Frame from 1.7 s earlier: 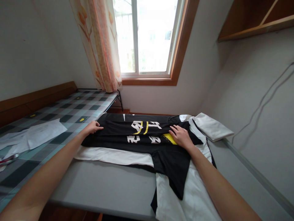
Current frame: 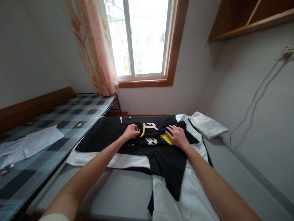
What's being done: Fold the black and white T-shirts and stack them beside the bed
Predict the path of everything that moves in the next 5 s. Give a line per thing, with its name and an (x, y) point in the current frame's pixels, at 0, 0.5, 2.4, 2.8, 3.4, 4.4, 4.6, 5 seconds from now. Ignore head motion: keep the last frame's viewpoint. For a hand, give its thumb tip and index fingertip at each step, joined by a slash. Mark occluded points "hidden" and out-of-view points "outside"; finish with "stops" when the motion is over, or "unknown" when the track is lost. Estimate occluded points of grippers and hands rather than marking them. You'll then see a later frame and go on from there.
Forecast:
black T-shirt with white and yellow print: (151, 134) (151, 134) (155, 134) (155, 133) (145, 133) stops
left hand: (139, 134)/(138, 133) (141, 127)/(141, 129) (144, 133)/(142, 125) stops
right hand: (166, 132)/(166, 127) (162, 135)/(161, 129) (179, 127)/(182, 127) unknown

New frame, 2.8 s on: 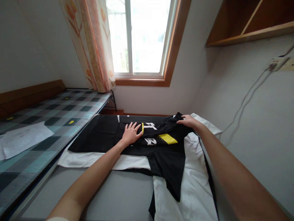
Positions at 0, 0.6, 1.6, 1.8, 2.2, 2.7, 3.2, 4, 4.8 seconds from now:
black T-shirt with white and yellow print: (154, 133) (144, 133) (143, 134) (143, 134) (144, 134) (145, 133) (145, 133) (158, 134) (143, 132)

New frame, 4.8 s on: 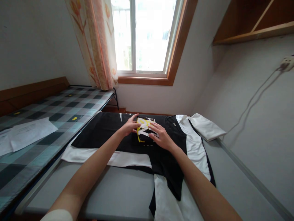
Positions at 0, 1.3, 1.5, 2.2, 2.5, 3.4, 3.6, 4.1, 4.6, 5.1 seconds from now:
black T-shirt with white and yellow print: (145, 131) (144, 132) (144, 133) (155, 131) (154, 131) (153, 130) (153, 131) (153, 131) (155, 132) (156, 131)
left hand: (142, 125)/(138, 115) (136, 124)/(137, 121) (136, 124)/(137, 120) (145, 133)/(145, 127) (149, 141)/(153, 128) (147, 134)/(150, 126) (147, 134)/(147, 124) (147, 134)/(146, 124) (152, 139)/(152, 133) (156, 143)/(157, 140)
right hand: (149, 134)/(147, 126) (154, 131)/(156, 133) (151, 135)/(155, 137) (167, 127)/(169, 120) (159, 128)/(159, 122) (151, 133)/(152, 125) (150, 135)/(152, 126) unknown

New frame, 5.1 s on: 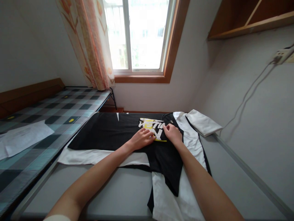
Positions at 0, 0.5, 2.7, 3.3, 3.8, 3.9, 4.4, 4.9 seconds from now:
black T-shirt with white and yellow print: (153, 130) (152, 128) hidden (206, 119) stops
left hand: (153, 141)/(154, 138) (151, 135)/(151, 135) (152, 138)/(152, 139) (152, 138)/(152, 139) (149, 135)/(150, 130) (145, 133)/(143, 125) (121, 128)/(116, 122) (107, 131)/(102, 124)

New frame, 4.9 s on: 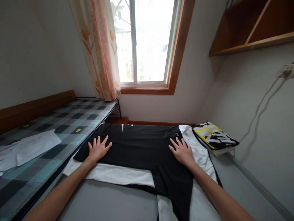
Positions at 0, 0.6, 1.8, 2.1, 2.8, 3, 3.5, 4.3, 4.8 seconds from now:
plain black T-shirt: (140, 147) (140, 147) (140, 147) (140, 145) (140, 139) (140, 140) (140, 143) stops
white T-shirt: (200, 195) (200, 195) (204, 201) (201, 189) (189, 174) (190, 177) (192, 201) (188, 205) (188, 205)
left hand: (111, 143)/(107, 136) (109, 144)/(106, 137) (106, 166)/(108, 152) (108, 162)/(109, 149) (111, 153)/(112, 142) (110, 156)/(111, 144) (107, 163)/(111, 149) (95, 150)/(94, 143) (114, 156)/(117, 150)
right hand: (170, 146)/(171, 139) (172, 145)/(174, 138) (186, 148)/(184, 142) (181, 141)/(179, 137) (178, 136)/(176, 132) (180, 139)/(179, 134) (186, 147)/(185, 141) (185, 149)/(184, 144) (183, 149)/(181, 145)

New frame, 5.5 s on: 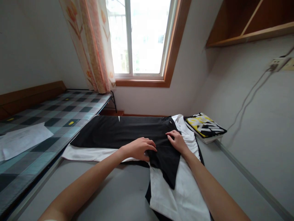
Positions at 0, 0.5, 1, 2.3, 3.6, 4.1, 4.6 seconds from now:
left hand: (149, 159)/(158, 153) (146, 133)/(145, 130) (143, 137)/(146, 135) (151, 147)/(149, 145) (145, 151)/(146, 149) (148, 142)/(152, 140) (147, 143)/(150, 138)
right hand: (168, 135)/(165, 135) (174, 129)/(171, 129) (169, 136)/(166, 134) (172, 134)/(170, 132) (172, 135)/(171, 132) (173, 133)/(171, 132) (174, 136)/(172, 136)

